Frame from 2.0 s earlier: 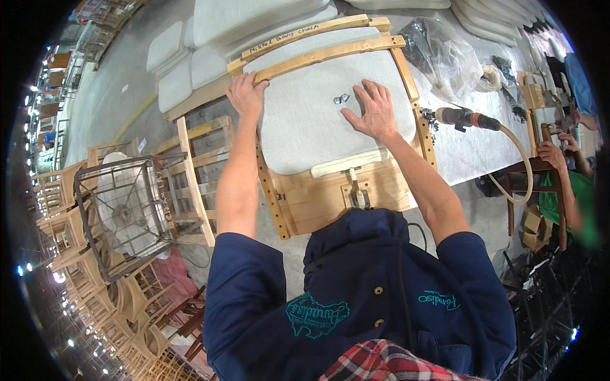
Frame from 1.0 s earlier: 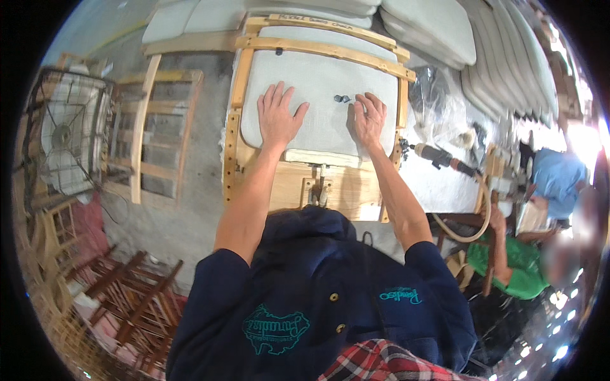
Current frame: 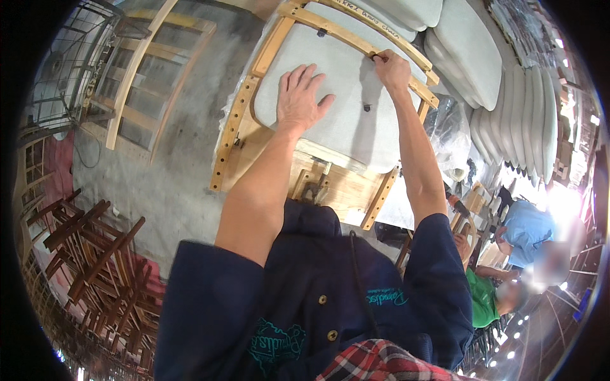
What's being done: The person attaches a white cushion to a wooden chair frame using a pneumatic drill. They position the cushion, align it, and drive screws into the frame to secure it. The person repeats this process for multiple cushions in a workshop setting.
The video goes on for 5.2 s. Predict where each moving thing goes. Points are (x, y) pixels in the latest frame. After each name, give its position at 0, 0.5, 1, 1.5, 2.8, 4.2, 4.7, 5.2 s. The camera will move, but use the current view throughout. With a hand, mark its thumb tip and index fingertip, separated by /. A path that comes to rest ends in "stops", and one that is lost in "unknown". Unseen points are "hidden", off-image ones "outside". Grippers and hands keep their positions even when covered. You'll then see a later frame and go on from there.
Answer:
small black metal bracket: (367, 108) (367, 108) (367, 108) (367, 105) (411, 89) stops
left hand: (331, 96)/(320, 75) (331, 96)/(321, 75) (331, 96)/(320, 74) (330, 97)/(320, 75) (328, 97)/(318, 74) (303, 121)/(293, 89) stops
right hand: (377, 57)/(379, 56) (374, 59)/(378, 58) (379, 67)/(379, 61) (369, 109)/(368, 102) (401, 101)/(407, 100) (394, 168)/(400, 163) (394, 167)/(395, 163) (395, 168)/(394, 167)

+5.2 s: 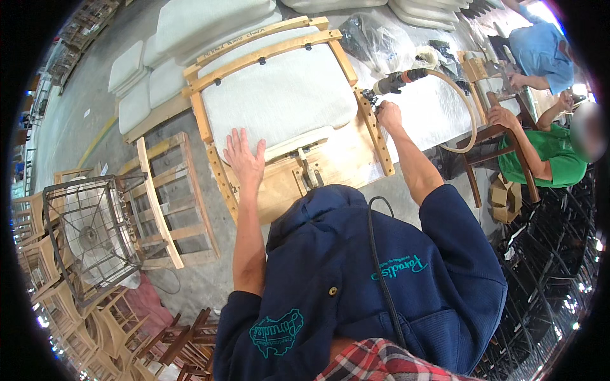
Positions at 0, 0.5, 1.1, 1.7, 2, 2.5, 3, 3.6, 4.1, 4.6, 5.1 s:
bunch of black screws: hidden hidden hidden hidden hidden hidden hidden hidden (376, 114) (350, 128) (305, 155)
right hand: (380, 108)/(380, 108) (379, 110)/(378, 108) (377, 112)/(375, 111) (376, 111)/(377, 110) (379, 111)/(378, 110) (380, 112)/(380, 111) (381, 113)/(382, 111) (380, 114)/(381, 111) (380, 112)/(380, 112) (354, 126)/(353, 123) (310, 154)/(305, 150)

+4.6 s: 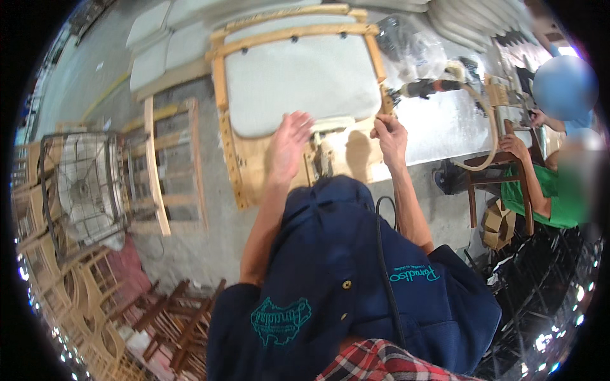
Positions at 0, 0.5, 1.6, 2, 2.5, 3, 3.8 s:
pneumatic drill: (426, 88) (426, 88) (426, 88) (426, 88) (426, 89) (443, 85) (429, 153)
bunch of black screws: (373, 123) (321, 141) (334, 141) (317, 149) (316, 148) (313, 118) (309, 79)
left hand: (284, 115)/(300, 113) (294, 118)/(333, 116) (306, 119)/(335, 121) (319, 134)/(327, 134) (317, 132)/(325, 134) (310, 130)/(317, 128) (309, 85)/(313, 76)
right hand: (376, 122)/(375, 119) (330, 140)/(324, 135) (351, 130)/(348, 126) (411, 116)/(411, 113) (406, 100)/(415, 90) (418, 79)/(423, 80) (413, 131)/(409, 121)

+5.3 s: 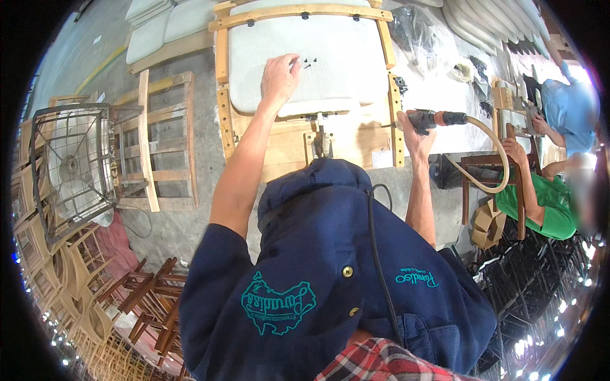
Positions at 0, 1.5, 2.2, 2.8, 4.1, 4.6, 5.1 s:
pneumatic drill: (427, 119) (430, 139) (435, 142) (438, 143) outside outside outside
single black screw: (305, 61) (319, 92) (321, 92) (324, 95) (312, 15) (294, 9) (290, 7)
left hand: (300, 66)/(297, 58) (308, 90)/(316, 92) (311, 91)/(320, 91) (312, 94)/(324, 91) (302, 28)/(294, 12) (308, 22)/(298, 9) (307, 21)/(299, 7)
right hand: (401, 114)/(407, 114) (410, 111)/(417, 96) (414, 114)/(418, 97) (420, 114)/(422, 99) outside outside outside

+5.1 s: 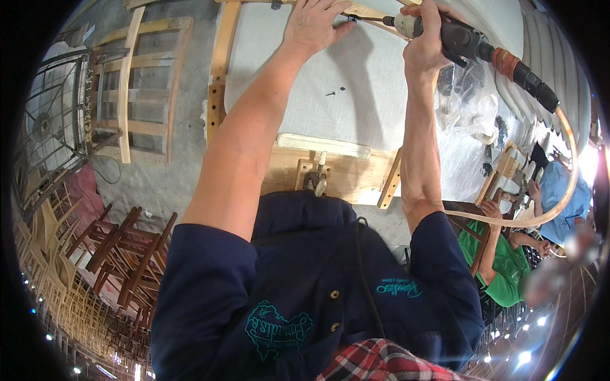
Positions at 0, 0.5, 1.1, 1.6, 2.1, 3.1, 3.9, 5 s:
pneumatic drill: (459, 41) (449, 11) outside outside (451, 5) (451, 7) (452, 7) (444, 5)
right hand: (435, 6)/(428, 9) outside outside outside outside outside outside outside

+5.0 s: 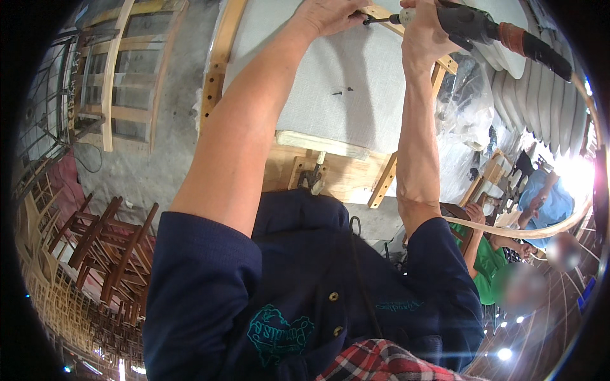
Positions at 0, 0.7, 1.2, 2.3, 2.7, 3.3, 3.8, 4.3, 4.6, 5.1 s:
right hand: outside outside outside outside outside outside/(428, 3) outside outside/(407, 5) outside/(408, 5) outside

